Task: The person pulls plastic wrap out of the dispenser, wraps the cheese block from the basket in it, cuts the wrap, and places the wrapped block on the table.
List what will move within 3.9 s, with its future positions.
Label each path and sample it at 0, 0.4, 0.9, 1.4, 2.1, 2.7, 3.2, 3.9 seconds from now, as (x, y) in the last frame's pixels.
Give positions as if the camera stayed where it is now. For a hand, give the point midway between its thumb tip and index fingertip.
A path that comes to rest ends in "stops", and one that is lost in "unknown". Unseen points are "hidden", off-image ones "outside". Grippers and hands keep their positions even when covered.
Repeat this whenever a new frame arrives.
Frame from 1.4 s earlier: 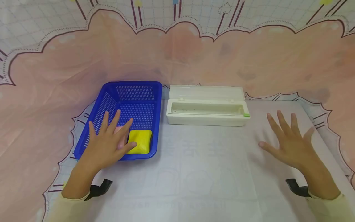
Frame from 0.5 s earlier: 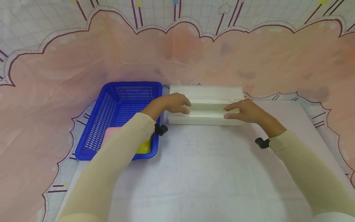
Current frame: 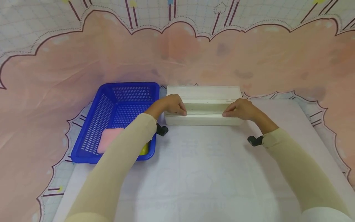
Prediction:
clear plastic wrap sheet: (205, 115) (204, 114) (204, 110) (204, 110) (204, 108) (205, 110) (208, 116) (204, 153)
left hand: (182, 114) (181, 113) (180, 106) (183, 113) (172, 106) (166, 111) (163, 118) (162, 174)
right hand: (219, 115) (219, 114) (221, 106) (219, 108) (230, 110) (238, 110) (246, 117) (235, 162)

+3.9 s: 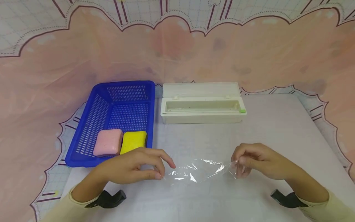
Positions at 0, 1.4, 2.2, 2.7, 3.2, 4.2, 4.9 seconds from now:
left hand: (158, 177) (161, 176) (171, 171) (174, 170) (170, 178) (139, 135) (137, 134)
right hand: (234, 162) (230, 168) (223, 159) (221, 166) unknown

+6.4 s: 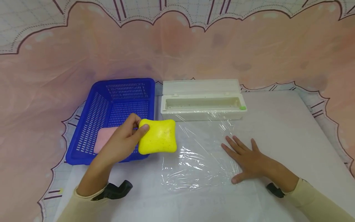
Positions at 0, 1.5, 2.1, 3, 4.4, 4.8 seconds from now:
yellow cheese block: (158, 136) (203, 151) stops
clear plastic wrap sheet: (200, 154) (200, 154) (200, 154) (200, 154) (201, 148) (201, 145)
left hand: (142, 126) (189, 144) (190, 146) (190, 149) (174, 179) (172, 160)

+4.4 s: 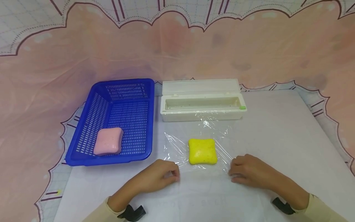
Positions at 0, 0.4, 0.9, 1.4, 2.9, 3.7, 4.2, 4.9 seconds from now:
yellow cheese block: (202, 151) (202, 151) (202, 151) (202, 151) (203, 146) (202, 127) (201, 124) (200, 124)
clear plastic wrap sheet: (201, 148) (201, 145) (201, 144) (201, 143) (202, 139) (202, 127) (201, 124) (203, 125)
left hand: (174, 179) (172, 161) (172, 149) (175, 148) (194, 144) (191, 122) (189, 118) (193, 116)
right hand: (227, 179) (229, 167) (227, 153) (225, 156) (204, 147) (203, 123) (204, 118) (221, 108)

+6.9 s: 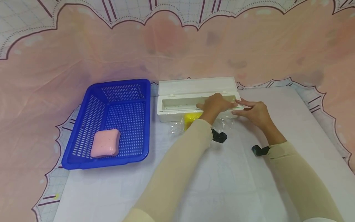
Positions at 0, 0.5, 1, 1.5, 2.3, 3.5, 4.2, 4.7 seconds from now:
green slide cutter: hidden hidden hidden hidden hidden (174, 110) (163, 111) (160, 111)
left hand: (225, 102) (211, 104) (200, 104) (195, 107) (188, 105) (164, 107) (156, 108) (156, 108)

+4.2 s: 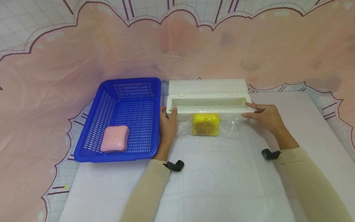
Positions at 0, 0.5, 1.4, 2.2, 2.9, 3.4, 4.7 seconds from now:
yellow cheese block: (206, 125) (206, 125) (206, 124) (207, 126) (205, 130) (209, 148) (212, 152)
clear plastic wrap sheet: (207, 125) (207, 125) (207, 125) (207, 126) (205, 130) (208, 148) (211, 154)
left hand: (166, 107) (166, 107) (192, 118) (194, 118) (192, 118) (194, 138) (196, 144)
right hand: (241, 109) (241, 108) (225, 114) (212, 120) (210, 123) (211, 137) (217, 152)

